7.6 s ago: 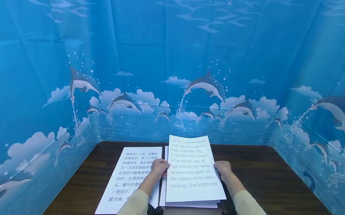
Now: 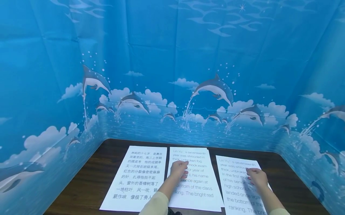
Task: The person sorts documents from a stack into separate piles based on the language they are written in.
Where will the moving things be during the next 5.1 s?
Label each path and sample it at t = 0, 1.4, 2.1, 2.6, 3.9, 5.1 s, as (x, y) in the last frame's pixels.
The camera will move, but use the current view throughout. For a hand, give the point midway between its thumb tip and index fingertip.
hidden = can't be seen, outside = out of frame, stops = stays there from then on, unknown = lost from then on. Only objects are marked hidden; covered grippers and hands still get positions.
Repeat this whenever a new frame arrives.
left hand: (183, 163) (165, 161) (164, 164) (164, 165) (165, 166) (167, 172)
right hand: (246, 170) (220, 169) (215, 169) (214, 170) (212, 172) (212, 175)

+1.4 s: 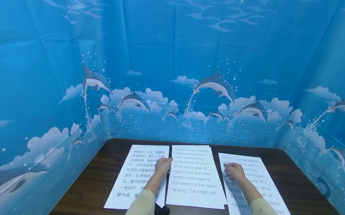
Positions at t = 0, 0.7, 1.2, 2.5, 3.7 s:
left hand: (167, 160) (166, 163) (166, 163) (167, 164) (169, 170)
right hand: (223, 166) (218, 167) (216, 168) (214, 170) (215, 172)

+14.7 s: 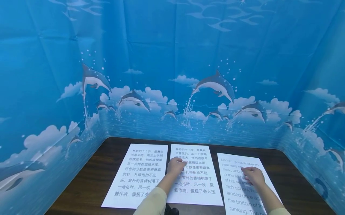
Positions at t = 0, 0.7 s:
left hand: (180, 162) (168, 161)
right hand: (240, 170) (226, 168)

